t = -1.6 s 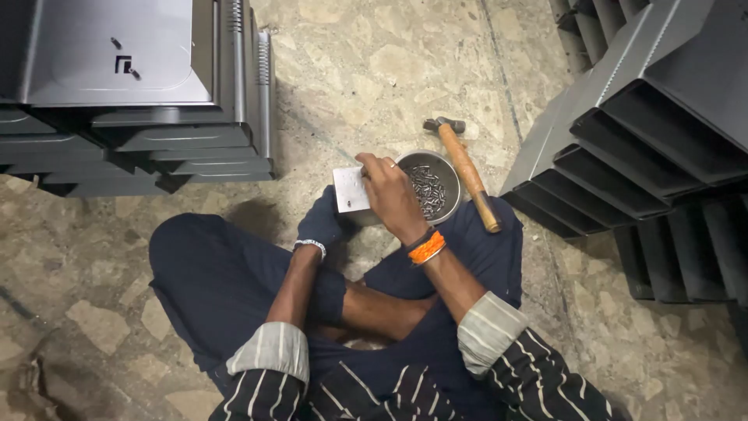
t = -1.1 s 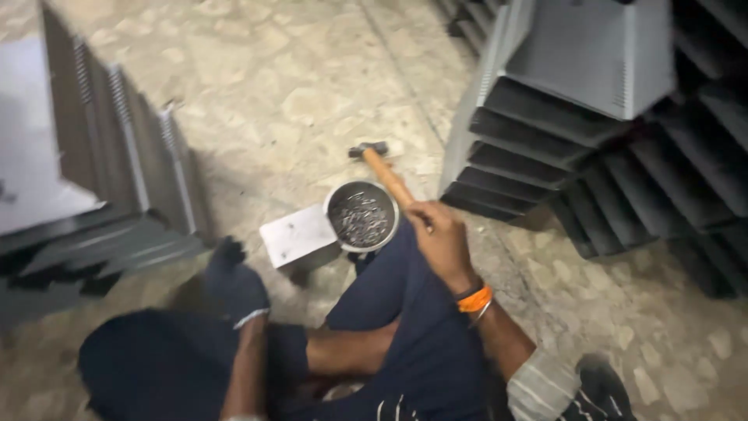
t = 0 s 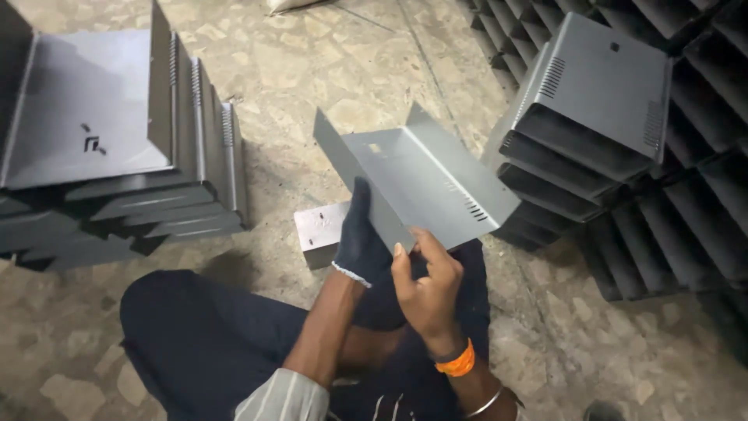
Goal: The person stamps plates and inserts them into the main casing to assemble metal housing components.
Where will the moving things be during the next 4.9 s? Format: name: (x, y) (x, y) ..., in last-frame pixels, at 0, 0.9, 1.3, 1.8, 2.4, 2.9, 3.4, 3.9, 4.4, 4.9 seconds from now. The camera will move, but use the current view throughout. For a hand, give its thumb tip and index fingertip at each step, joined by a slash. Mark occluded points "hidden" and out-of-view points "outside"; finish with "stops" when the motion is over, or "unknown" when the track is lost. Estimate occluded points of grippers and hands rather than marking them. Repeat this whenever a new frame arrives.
grey vented metal cover: (415, 181) (373, 238) (405, 150) (348, 143) (306, 140) (301, 196) (302, 197) stops
left hand: (358, 184)/(398, 183) (281, 230)/(308, 217) (361, 219)/(361, 204) (242, 195)/(293, 188) (258, 183)/(266, 170) (269, 236)/(269, 214) stops
right hand: (399, 249)/(405, 233) (436, 201)/(407, 194) (416, 191)/(404, 175) (392, 170)/(378, 166) (360, 199)/(365, 167) (344, 248)/(355, 210) stops

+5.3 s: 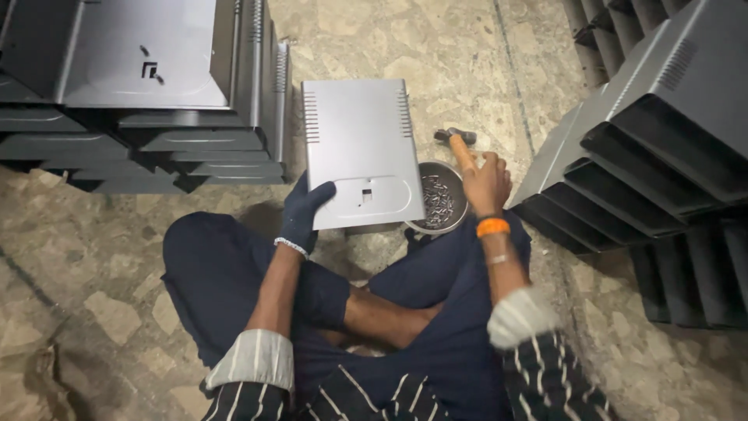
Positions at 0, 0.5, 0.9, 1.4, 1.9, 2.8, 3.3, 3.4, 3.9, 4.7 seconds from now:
grey vented metal cover: (361, 152) (356, 148) (354, 153) (356, 153) (356, 156) (359, 156) (359, 156) (359, 157) (368, 162) outside
wooden-handled hammer: (470, 166) (493, 147) (427, 271) (489, 242) (451, 245) (484, 167) (455, 190) (461, 166) (468, 182) (468, 182)
left hand: (330, 187)/(326, 167) (325, 184)/(322, 165) (329, 187)/(324, 166) (330, 186)/(326, 167) (330, 187)/(325, 167) (331, 189)/(325, 169) (330, 189)/(324, 167) (330, 189)/(325, 167) (331, 186)/(333, 170) (100, 48)/(90, 39)
right hand: (465, 163)/(480, 152) (484, 146)/(489, 144) (409, 255)/(424, 248) (426, 250)/(423, 234) (430, 249)/(425, 260) (434, 198)/(441, 209) (435, 183)/(447, 191) (447, 167)/(457, 156) (414, 180)/(411, 170) (175, 65)/(212, 18)

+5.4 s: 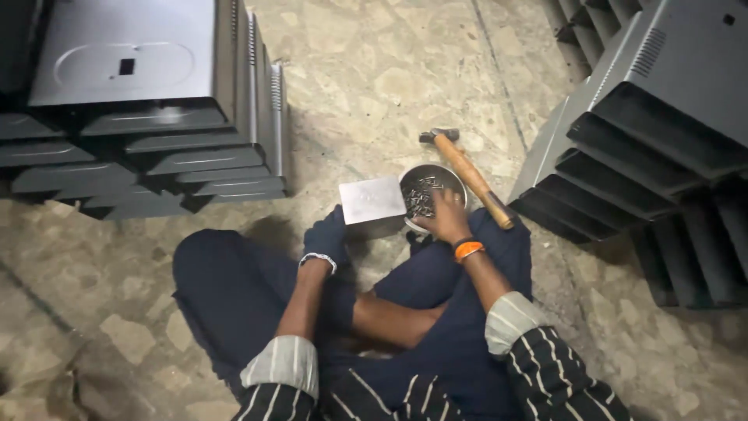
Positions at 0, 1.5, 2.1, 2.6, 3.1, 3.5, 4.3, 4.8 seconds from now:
small metal rivet: hidden (368, 209) (358, 215) (349, 220) stops
small metal rivet: hidden hidden hidden (391, 204) (386, 193) (365, 193) stops
left hand: (339, 242)/(340, 207) (362, 234)/(349, 205) (363, 236)/(347, 209) (362, 239)/(343, 204) (363, 236)/(348, 208) (364, 233)/(348, 210) (315, 214)/(312, 189) (497, 202)/(505, 168)
right hand: (418, 215)/(437, 187) (384, 207)/(367, 203) (363, 219)/(350, 214) (394, 191)/(388, 195) (389, 190)/(388, 191) (368, 191)/(366, 188) (379, 196)/(379, 169) (660, 134)/(625, 135)

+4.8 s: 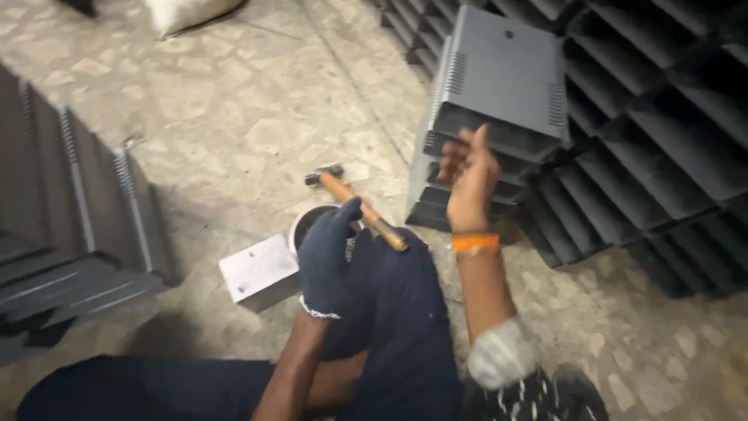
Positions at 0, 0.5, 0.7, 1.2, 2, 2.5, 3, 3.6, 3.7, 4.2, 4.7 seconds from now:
grey vented metal cover: (507, 72) (461, 186) (409, 152) (304, 205) (207, 220) (206, 242) (209, 241) (212, 237) stops
left hand: (359, 231)/(351, 200) (326, 232)/(312, 207) (296, 234)/(254, 208) (254, 294)/(184, 265) (167, 275)/(177, 255) (173, 297)/(179, 271) (175, 296)/(179, 273) (181, 290)/(182, 268) stops
right hand: (481, 131)/(459, 136) (450, 242)/(459, 215) (412, 241)/(434, 204) (335, 206)/(374, 146) (278, 268)/(288, 225) (264, 286)/(274, 241) (267, 283)/(278, 241) (274, 279)/(282, 240) stops

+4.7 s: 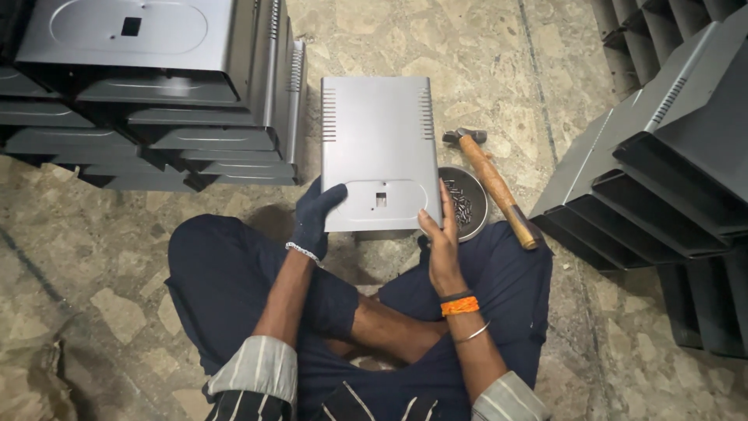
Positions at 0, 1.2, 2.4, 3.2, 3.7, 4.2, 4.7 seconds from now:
wooden-handled hammer: (491, 184) (489, 170) (426, 249) (465, 230) (515, 218) (554, 184) (476, 211)
right hand: (422, 214)/(438, 181) (482, 177)/(496, 163) (409, 254)/(423, 246) (449, 260)/(451, 247) (438, 254)/(441, 247) (484, 209)/(505, 207) (447, 221)/(462, 213)

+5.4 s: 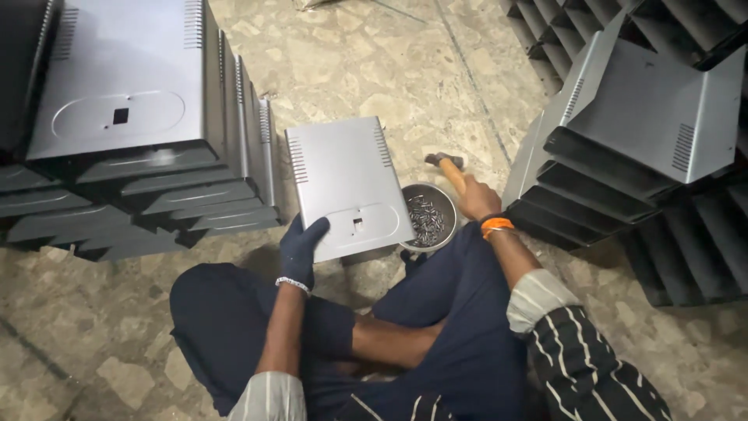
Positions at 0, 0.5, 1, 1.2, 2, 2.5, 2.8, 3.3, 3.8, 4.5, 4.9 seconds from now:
grey vented metal cover: (347, 187) (349, 187) (348, 92) (331, 99) (342, 117) stops
small metal rivet: hidden hidden hidden hidden hidden hidden (418, 215) (421, 204) (399, 215) (358, 234) (358, 234)
left hand: (324, 222)/(319, 206) (319, 219)/(317, 206) (363, 100)/(356, 90) (369, 120)/(356, 107) (380, 155)/(373, 149) (349, 189)/(359, 203) (347, 236)/(342, 216) (355, 241)/(344, 213) (372, 241)/(356, 214) (371, 244)/(356, 211) (376, 246)/(361, 214)
right hand: (461, 192)/(464, 175) (386, 208)/(389, 196) (413, 171)/(409, 169) (421, 214)/(417, 213) (409, 223)/(420, 198) (416, 218)/(417, 215) (420, 215)/(421, 214) (425, 199)/(425, 199) (367, 231)/(358, 229) (381, 209)/(385, 180) (371, 207)/(364, 177)

